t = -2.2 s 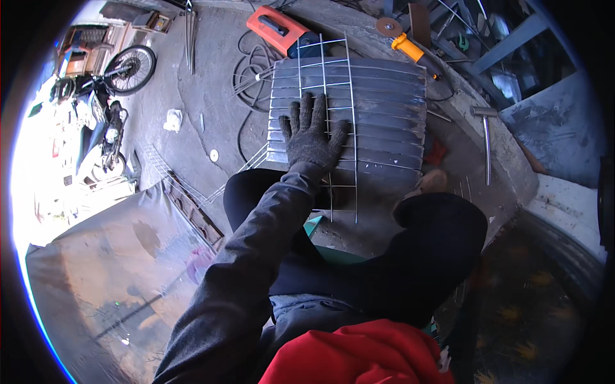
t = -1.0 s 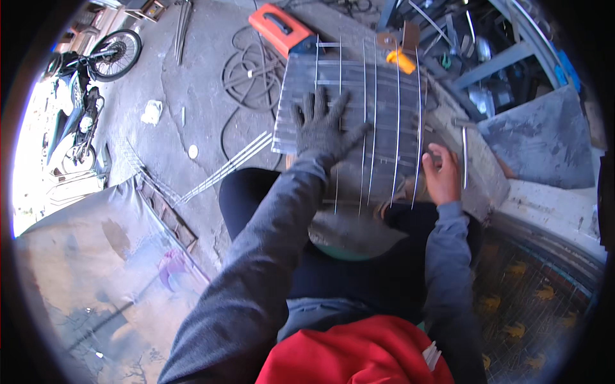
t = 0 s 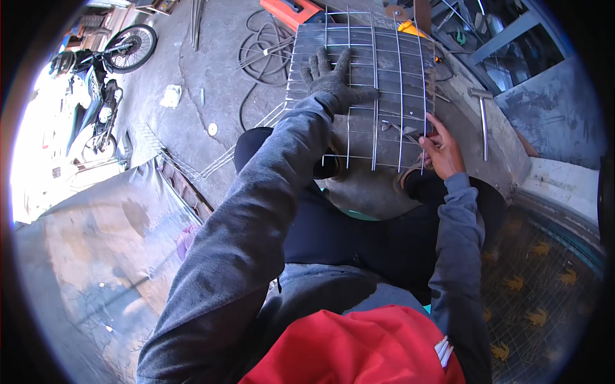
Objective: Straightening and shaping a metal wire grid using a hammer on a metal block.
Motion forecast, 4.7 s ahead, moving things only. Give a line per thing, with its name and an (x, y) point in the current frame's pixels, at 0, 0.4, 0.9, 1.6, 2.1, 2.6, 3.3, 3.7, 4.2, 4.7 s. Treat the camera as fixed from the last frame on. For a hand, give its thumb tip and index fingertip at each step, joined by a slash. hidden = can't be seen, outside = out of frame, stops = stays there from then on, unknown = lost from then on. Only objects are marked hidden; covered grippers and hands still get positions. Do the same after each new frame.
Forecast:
left hand: (375, 97)/(349, 50) (375, 98)/(350, 50) (375, 99)/(350, 51) (382, 74)/(363, 38) (380, 66)/(373, 46) stops

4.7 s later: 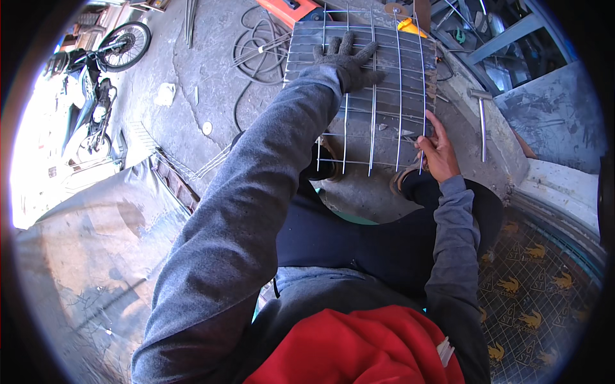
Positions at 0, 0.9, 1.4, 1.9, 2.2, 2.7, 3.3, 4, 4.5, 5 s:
narrow metal wire grid panel: (348, 84) hidden hidden hidden hidden (348, 84) (345, 108) (363, 121) stops
narrow metal wire grid panel: (401, 88) (401, 90) (401, 89) (401, 90) (401, 89) (401, 89) (388, 77) (373, 76) stops
right hand: (421, 139)/(427, 113) (422, 139)/(429, 114) (418, 141)/(427, 113) (428, 132)/(438, 120) (376, 150)/(388, 152) (370, 151)/(380, 156) (415, 149)/(424, 153) (446, 128)/(455, 126) (452, 127)/(461, 124) (465, 127)/(462, 129)

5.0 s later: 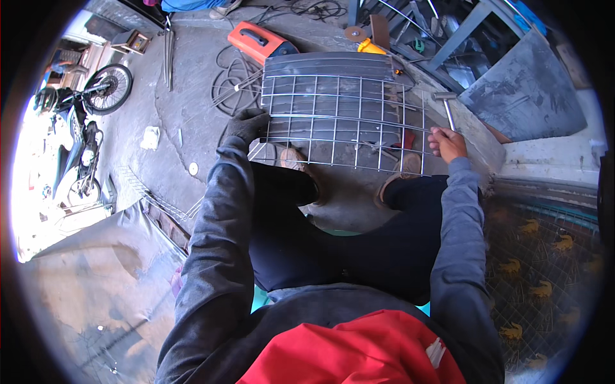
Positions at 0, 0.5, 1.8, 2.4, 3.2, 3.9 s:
left hand: (267, 116)/(264, 113) (266, 116)/(263, 115) (266, 119)/(265, 116) (265, 117)/(264, 115) (269, 118)/(262, 108) (347, 174)/(352, 119)
right hand: (432, 128)/(430, 130) (425, 126)/(426, 124) (421, 130)/(420, 125) stops

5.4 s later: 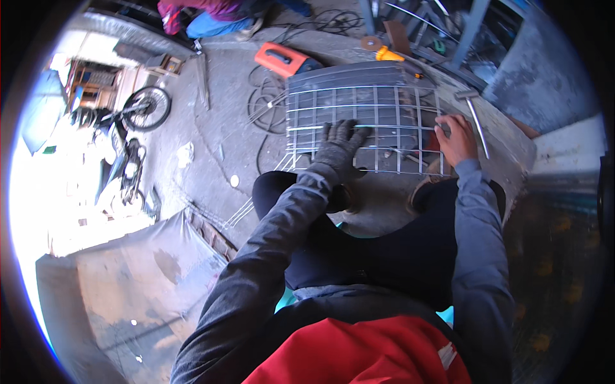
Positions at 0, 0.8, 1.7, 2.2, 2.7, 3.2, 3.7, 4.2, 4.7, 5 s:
narrow metal wire grid panel: (363, 149) (355, 148) (360, 152) (358, 151) (359, 111) (358, 133) (354, 136) (351, 134) (348, 131) (347, 130)
narrow metal wire grid panel: (363, 106) (353, 106) (362, 109) (361, 107) (368, 89) (402, 119) (402, 127) (406, 125) (398, 128) (398, 129)
left hand: (363, 171)/(367, 128) (366, 171)/(370, 128) (354, 178)/(361, 134) (319, 182)/(322, 175) (303, 161)/(327, 140) (333, 160)/(336, 160) (333, 165)/(339, 161) (334, 165)/(336, 166) (330, 163)/(332, 156) (329, 162)/(332, 155)
right hand: (438, 130)/(440, 123) (429, 134)/(424, 123) (424, 142)/(417, 133) (423, 146)/(418, 137) (418, 153)/(413, 146) (393, 178)/(383, 169) (396, 174)/(392, 173) (454, 158)/(426, 142) (425, 157)/(426, 139) (424, 161)/(424, 141)

